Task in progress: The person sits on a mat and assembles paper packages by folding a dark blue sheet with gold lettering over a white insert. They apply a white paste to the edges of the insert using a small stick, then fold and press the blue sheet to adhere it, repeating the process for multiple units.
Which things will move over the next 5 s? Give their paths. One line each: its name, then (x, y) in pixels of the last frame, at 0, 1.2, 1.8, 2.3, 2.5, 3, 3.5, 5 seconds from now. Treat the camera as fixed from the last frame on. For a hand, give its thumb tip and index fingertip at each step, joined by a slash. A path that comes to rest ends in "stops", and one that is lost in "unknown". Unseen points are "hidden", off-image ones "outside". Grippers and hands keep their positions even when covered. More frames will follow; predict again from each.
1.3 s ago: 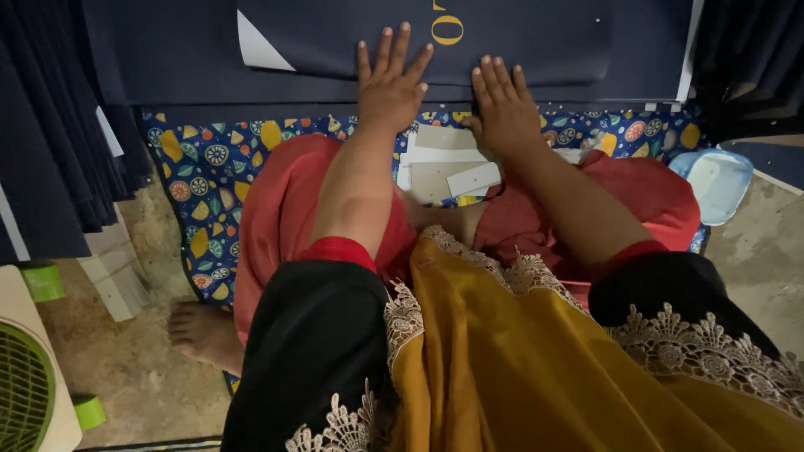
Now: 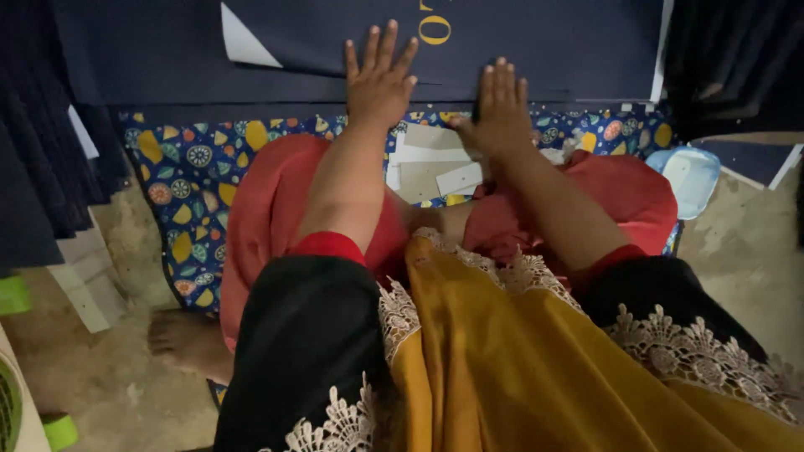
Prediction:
dark blue folded POLO paper sheet: (408, 40) (401, 34) (396, 32) (401, 35) (408, 33) (395, 38) (406, 32) (449, 18)
left hand: (413, 79)/(415, 39) (301, 37)/(265, 6) (304, 33)/(271, 13) (331, 68)/(272, 9) (308, 66)/(244, 19) (249, 65)/(210, 32) (253, 69)/(211, 39) (426, 105)/(398, 85)
right hand: (453, 113)/(492, 66) (447, 115)/(479, 68) (307, 134)/(303, 82) (458, 114)/(477, 72) (492, 105)/(520, 72) (415, 121)/(452, 72) (355, 130)/(363, 77) (440, 130)/(438, 123)

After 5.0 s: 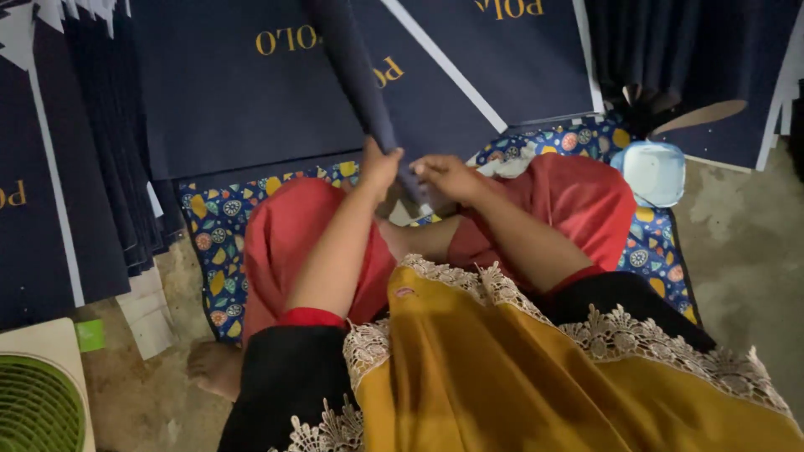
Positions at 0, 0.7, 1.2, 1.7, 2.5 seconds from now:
dark blue folded POLO paper sheet: (402, 82) (409, 69) (295, 93) (194, 141) (68, 200)
left hand: (401, 149)/(379, 140) (331, 141)/(308, 111) (179, 198)/(154, 187) unknown
right hand: (414, 165)/(413, 161) (491, 118)/(515, 111) (434, 124)/(434, 101) (197, 172)/(194, 138) (227, 229)/(217, 214)

